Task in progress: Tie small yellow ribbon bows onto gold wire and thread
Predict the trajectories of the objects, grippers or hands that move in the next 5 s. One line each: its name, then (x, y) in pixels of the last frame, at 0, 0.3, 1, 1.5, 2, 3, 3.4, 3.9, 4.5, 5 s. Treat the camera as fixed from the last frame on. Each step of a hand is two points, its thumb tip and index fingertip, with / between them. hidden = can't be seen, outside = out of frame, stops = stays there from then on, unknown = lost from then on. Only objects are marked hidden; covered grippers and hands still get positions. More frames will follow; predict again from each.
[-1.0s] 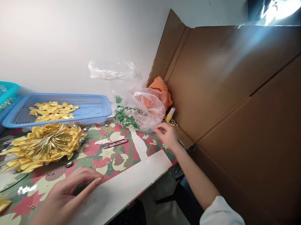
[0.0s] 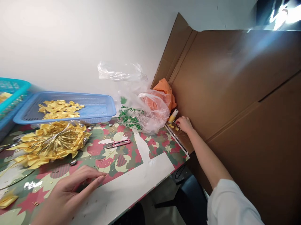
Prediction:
small red needle threader: hidden hidden (114, 154) (113, 157) (112, 157) (113, 158) (113, 159) (113, 159) (113, 160) (111, 162)
left hand: (105, 176)/(103, 184) (98, 169)/(101, 175) (99, 170)/(103, 163) (102, 170)/(103, 169) (102, 169)/(102, 170) (102, 170)/(101, 174) stops
right hand: (175, 122)/(176, 119) (162, 120)/(160, 120) (108, 157)/(110, 156) (107, 160)/(109, 159) (107, 162)/(109, 160) (107, 163)/(109, 161) (107, 163)/(110, 161) (108, 163)/(109, 162) (108, 164)/(109, 163) (106, 166)/(108, 165)

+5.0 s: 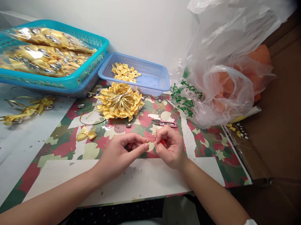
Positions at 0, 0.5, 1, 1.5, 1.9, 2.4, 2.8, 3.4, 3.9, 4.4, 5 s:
small red needle threader: (163, 142) (162, 143) (160, 144) (162, 137) (159, 132) (159, 138) (159, 140) stops
left hand: (150, 145)/(149, 148) (150, 144)/(148, 148) (148, 142)/(148, 145) (146, 135)/(145, 137) (141, 131)/(142, 132) (148, 142)/(145, 148) (150, 144)/(148, 149) stops
right hand: (156, 144)/(159, 145) (155, 145)/(159, 146) (154, 146)/(157, 148) (157, 137)/(158, 139) (154, 134)/(154, 126) (154, 139)/(153, 137) (152, 143)/(152, 142) (153, 142)/(151, 141) (153, 142)/(151, 143) (153, 143)/(150, 144) (154, 142)/(153, 141)

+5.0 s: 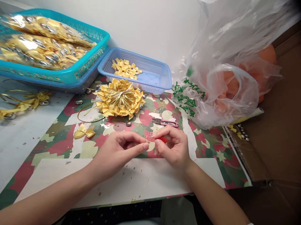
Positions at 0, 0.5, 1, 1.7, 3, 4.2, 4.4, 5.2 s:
left hand: (149, 145)/(148, 150) (148, 145)/(147, 150) (149, 145)/(148, 150) (147, 144)/(147, 149) (147, 141)/(146, 150) (146, 141)/(145, 150) (146, 141)/(145, 150) (143, 141)/(143, 149)

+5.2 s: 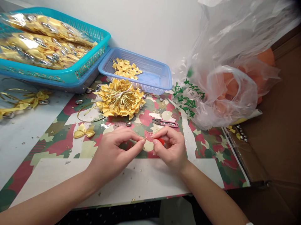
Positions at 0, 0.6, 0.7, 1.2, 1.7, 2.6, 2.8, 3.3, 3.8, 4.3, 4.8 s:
small red needle threader: (160, 141) (160, 134) (160, 131) (163, 137) (166, 144) (164, 145) (164, 145) (163, 145) (160, 148) (154, 144) (148, 141)
thin sewing needle: (145, 137) hidden hidden hidden (148, 141) (149, 143) (149, 143) (149, 143) hidden hidden hidden
left hand: (143, 141)/(144, 149) (144, 139)/(144, 146) (144, 138)/(145, 143) (146, 139)/(144, 147) (148, 143)/(145, 154) (148, 144)/(146, 156) (148, 144)/(146, 156) (148, 145)/(146, 155) (143, 142)/(142, 154) (143, 142)/(141, 154) (142, 139)/(139, 151)
right hand: (154, 141)/(155, 143) (155, 136)/(156, 135) (155, 131)/(153, 126) (152, 134)/(153, 140) (153, 140)/(158, 148) (151, 141)/(157, 149) (152, 142)/(157, 149) (151, 141)/(157, 149) (149, 143)/(155, 149) (148, 144)/(154, 149) (148, 143)/(153, 151)

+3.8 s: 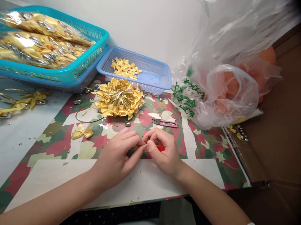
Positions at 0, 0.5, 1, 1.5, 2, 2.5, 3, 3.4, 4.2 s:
yellow thread spool on white cone: (247, 116) (247, 116) (247, 116) (247, 116) (247, 116) (248, 118) (246, 185) hidden hidden
small red needle threader: (160, 148) (154, 145) (148, 141) (149, 138) (154, 130) stops
left hand: (142, 143)/(141, 155) (142, 142)/(140, 154) (141, 140)/(138, 151) (139, 137)/(136, 140) (140, 138)/(142, 137) (142, 139)/(143, 135) (153, 179)/(153, 132) unknown
right hand: (148, 143)/(154, 150) (147, 145)/(153, 150) (147, 143)/(153, 152) (153, 138)/(155, 143) (179, 118)/(180, 114) (258, 106)/(262, 104) unknown

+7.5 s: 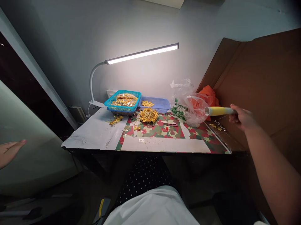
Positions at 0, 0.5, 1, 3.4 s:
yellow thread spool on white cone: (220, 111) (238, 118) (189, 113) (185, 117)
right hand: (228, 103)/(234, 111) (248, 108)/(247, 114) (196, 97)/(201, 104) (190, 108)/(194, 112)

